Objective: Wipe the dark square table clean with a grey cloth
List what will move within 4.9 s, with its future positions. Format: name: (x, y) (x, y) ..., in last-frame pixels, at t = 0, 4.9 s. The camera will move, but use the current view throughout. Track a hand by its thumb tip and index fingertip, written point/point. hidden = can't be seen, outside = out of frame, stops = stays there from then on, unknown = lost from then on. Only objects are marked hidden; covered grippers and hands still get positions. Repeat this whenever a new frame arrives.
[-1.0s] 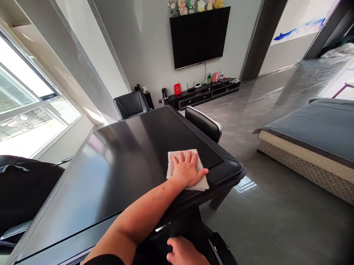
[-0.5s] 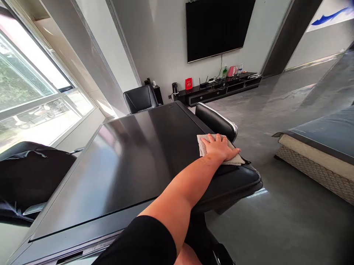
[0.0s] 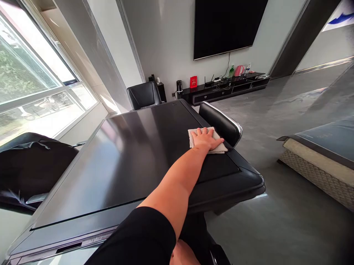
folded grey cloth: (207, 141) (230, 178)
left hand: (224, 138)/(212, 130) (261, 192)/(252, 166)

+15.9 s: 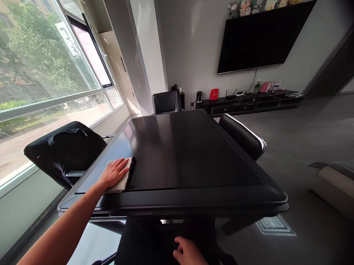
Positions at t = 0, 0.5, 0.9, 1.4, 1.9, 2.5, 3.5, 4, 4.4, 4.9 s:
folded grey cloth: (118, 174) (114, 177) (135, 172) (187, 170) (230, 172) (202, 179) (128, 183) (176, 175) (168, 176) (113, 180)
left hand: (126, 168)/(127, 160) (122, 171)/(124, 163) (146, 168)/(146, 160) (203, 170)/(201, 159) (251, 172)/(243, 162) (220, 183)/(218, 168) (142, 177)/(141, 167) (193, 175)/(186, 161) (183, 175)/(178, 161) (125, 174)/(122, 165)

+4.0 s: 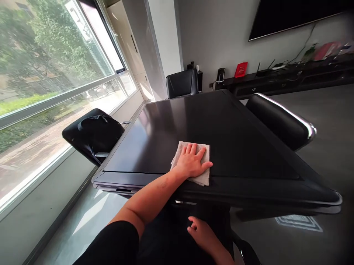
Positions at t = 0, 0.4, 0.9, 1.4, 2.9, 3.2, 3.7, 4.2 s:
folded grey cloth: (192, 162) (184, 162) (133, 163) (134, 163) (113, 166) (122, 166) (167, 165) (128, 167)
left hand: (211, 163)/(203, 148) (200, 163)/(195, 148) (143, 158)/(140, 149) (146, 157)/(143, 149) (119, 158)/(119, 153) (129, 157)/(128, 152) (180, 161)/(180, 151) (134, 160)/(135, 153)

